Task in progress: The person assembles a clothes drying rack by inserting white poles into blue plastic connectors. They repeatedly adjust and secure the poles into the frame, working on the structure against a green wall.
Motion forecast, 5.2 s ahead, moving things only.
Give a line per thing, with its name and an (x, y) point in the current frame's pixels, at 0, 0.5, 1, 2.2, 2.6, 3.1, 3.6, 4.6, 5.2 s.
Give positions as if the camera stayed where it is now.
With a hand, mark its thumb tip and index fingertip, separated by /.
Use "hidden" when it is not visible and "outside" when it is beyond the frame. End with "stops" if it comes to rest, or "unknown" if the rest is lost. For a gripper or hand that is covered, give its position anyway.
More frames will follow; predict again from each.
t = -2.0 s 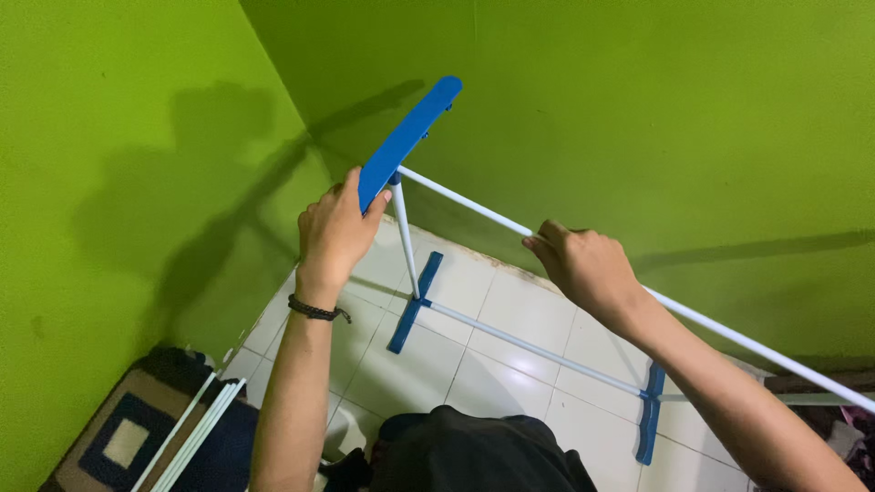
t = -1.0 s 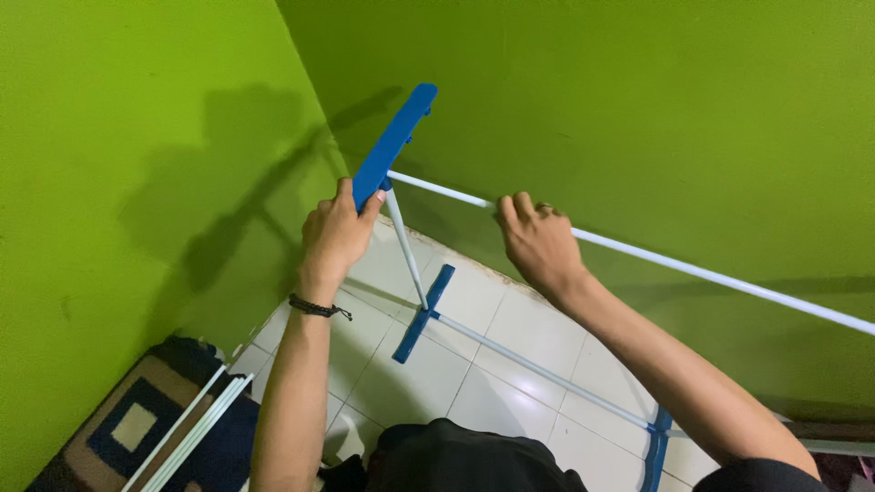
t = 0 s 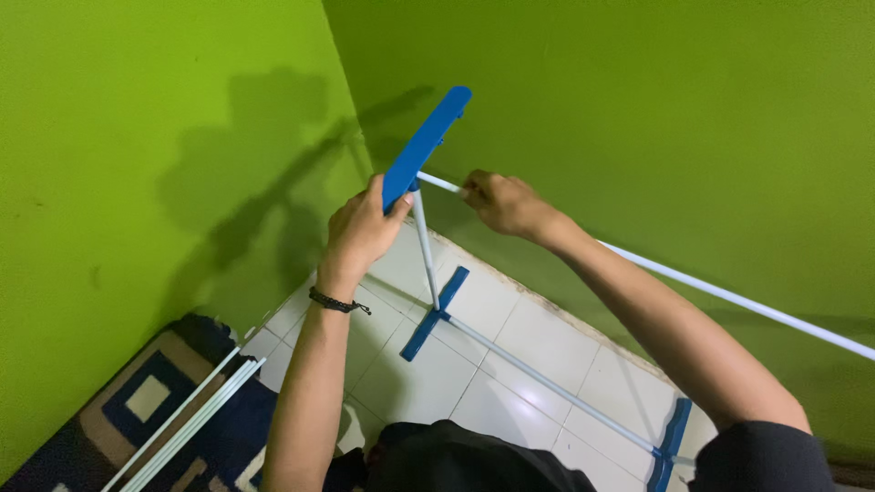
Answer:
long white pole: (643, 262) (641, 270) (637, 292) (615, 301) (605, 306) (630, 299) (610, 308) (599, 319) (602, 327)
long blue plastic rack connector: (407, 167) (406, 171) (406, 173) (416, 174) (420, 178) (417, 174) (421, 174) (419, 174) (427, 170)
left hand: (408, 197)/(392, 189) (415, 205)/(391, 162) (418, 193)/(398, 181) (425, 195)/(407, 179) (427, 194)/(411, 184) (430, 193)/(409, 183) (430, 192)/(414, 185) (430, 190)/(418, 186) (437, 185)/(415, 177)
right hand: (460, 194)/(467, 191) (430, 185)/(444, 195) (449, 190)/(461, 214) (451, 197)/(468, 220) (458, 198)/(466, 218) (454, 201)/(475, 207) (455, 195)/(474, 224) (467, 199)/(471, 224) (497, 222)/(506, 253)

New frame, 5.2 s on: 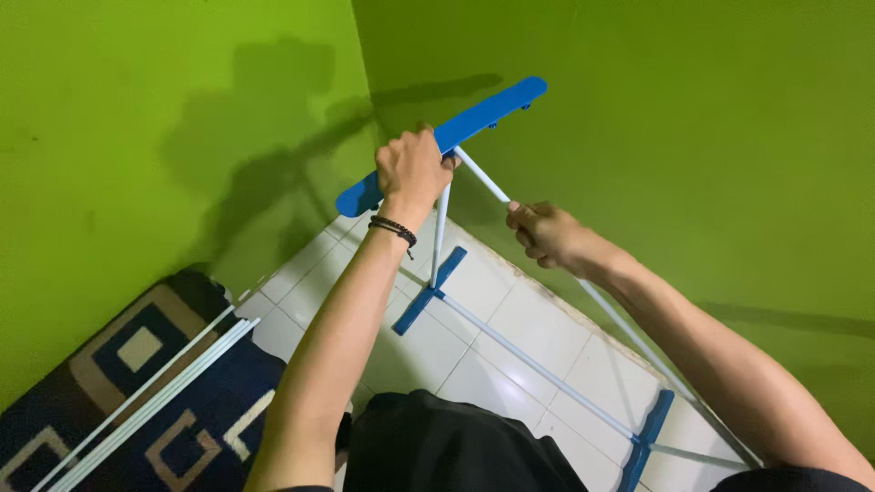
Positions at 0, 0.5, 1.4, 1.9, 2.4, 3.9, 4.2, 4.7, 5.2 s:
long white pole: (611, 312) (615, 311) (626, 303) (634, 300) (655, 309) (656, 309) (652, 314) (647, 320) (638, 324)
right hand: (513, 200)/(519, 232) (510, 211)/(518, 229) (512, 214)/(521, 223) (504, 200)/(509, 201) (548, 225)/(559, 218) (534, 209)/(561, 250) (536, 214)/(553, 250) stops

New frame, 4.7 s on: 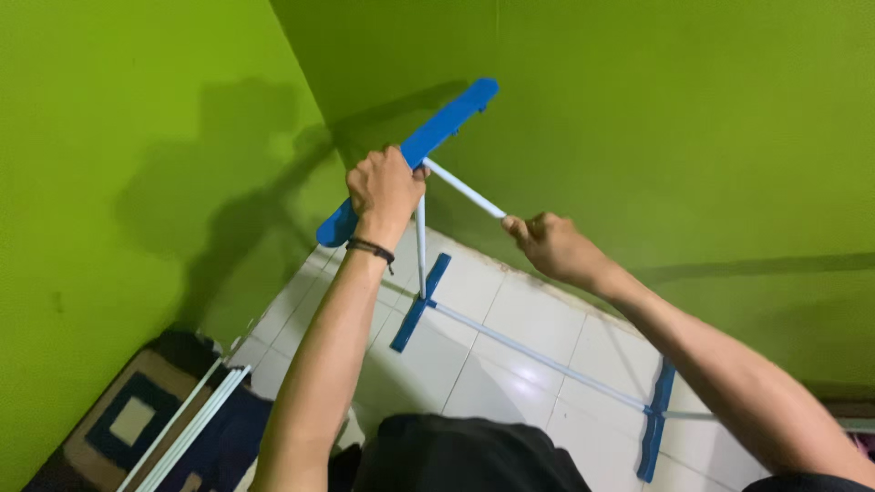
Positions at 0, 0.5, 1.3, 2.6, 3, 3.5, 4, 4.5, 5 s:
long white pole: (629, 307) (620, 313) (611, 314) (601, 310) (616, 310) (640, 312) (644, 316) (642, 248) (631, 239)
long blue plastic rack connector: (410, 154) (410, 158) (413, 157) (414, 155) (414, 158) (413, 158) (412, 155) (405, 152) (391, 155)
left hand: (421, 169)/(398, 165) (424, 172)/(398, 169) (406, 191)/(397, 161) (418, 177)/(411, 179) (417, 177)/(408, 177) (417, 172)/(409, 176) (418, 173)/(408, 169) (413, 171)/(399, 166) (405, 179)/(381, 149)
right hand: (505, 218)/(535, 253) (510, 223)/(530, 257) (430, 167)/(431, 185) (454, 193)/(461, 186) (516, 243)/(525, 235) (571, 272)/(591, 280) (561, 258)/(599, 300) (563, 224)/(591, 237) (477, 193)/(487, 186)

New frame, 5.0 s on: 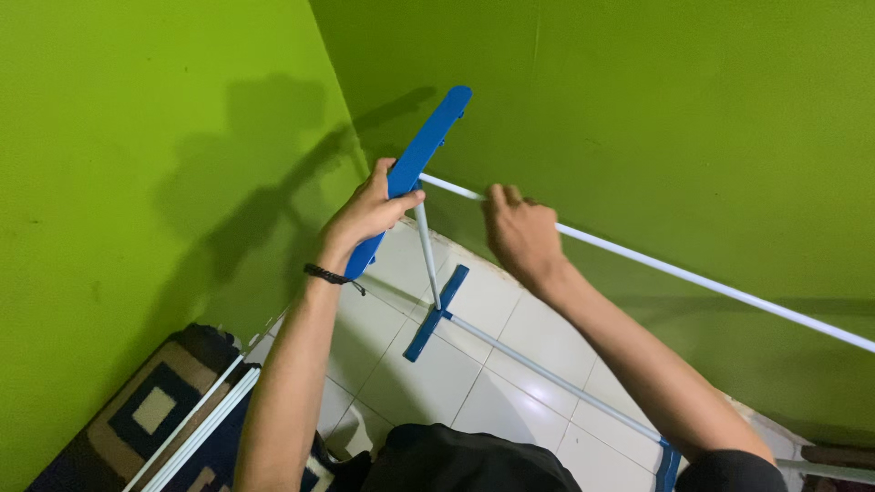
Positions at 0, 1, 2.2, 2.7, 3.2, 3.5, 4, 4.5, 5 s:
long white pole: (645, 260) (632, 273) (635, 278) (622, 322) (625, 318) (627, 318) (638, 281) (618, 323) (623, 326)
left hand: (419, 196)/(397, 166) (409, 216)/(391, 193) (415, 215)/(399, 191) (400, 215)/(392, 178) (402, 213)/(393, 190) (403, 212)/(392, 185) (409, 213)/(395, 203) (405, 219)/(391, 182) (407, 210)/(393, 186)
right hand: (490, 210)/(500, 204) (438, 187)/(465, 221) (458, 208)/(472, 198) (446, 219)/(460, 208) (448, 212)/(462, 205) (454, 211)/(461, 204) (457, 204)/(465, 194) (452, 215)/(460, 209) (456, 208)/(471, 218)

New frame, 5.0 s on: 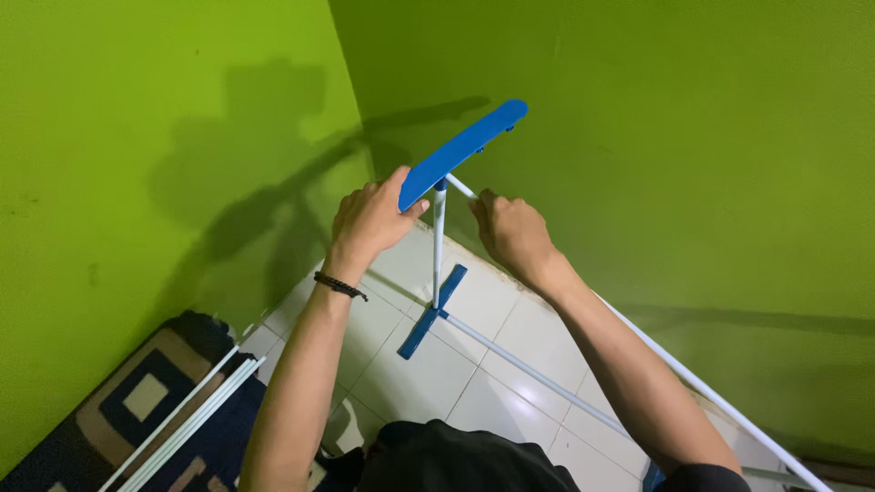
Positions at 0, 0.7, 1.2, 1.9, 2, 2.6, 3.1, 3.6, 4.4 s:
long white pole: (637, 332) (620, 326) (627, 322) (563, 331) (560, 325) (546, 320) (561, 317) (562, 323) (549, 323)
left hand: (424, 202)/(411, 177) (431, 178)/(414, 165) (435, 175)/(418, 166) (443, 179)/(421, 156) (443, 181)/(425, 162) (420, 182)/(411, 171) (430, 183)/(418, 166) (436, 179)/(416, 167) (438, 178)/(422, 170)
right hand: (474, 203)/(487, 214) (491, 206)/(519, 241) (496, 217)/(515, 239) (495, 223)/(509, 252) (487, 215)/(501, 243) (441, 174)/(440, 200) (447, 186)/(444, 189) (450, 178)/(449, 191) (462, 191)/(469, 225)

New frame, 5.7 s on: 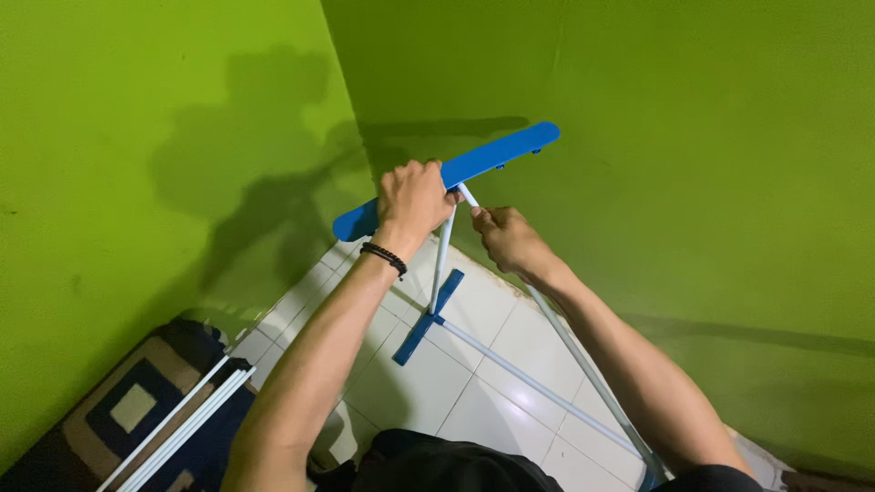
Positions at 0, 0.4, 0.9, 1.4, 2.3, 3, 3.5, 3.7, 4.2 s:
long white pole: (563, 335) (589, 331) (596, 336) (593, 332) (585, 333) (580, 332) (564, 343) (569, 336) (564, 345)
right hand: (474, 204)/(477, 236) (476, 203)/(484, 225) (484, 213)/(493, 228) (480, 200)/(490, 228) (479, 203)/(487, 226) (481, 204)/(493, 234) (479, 206)/(476, 233) (482, 214)/(484, 233) (481, 209)/(484, 238)

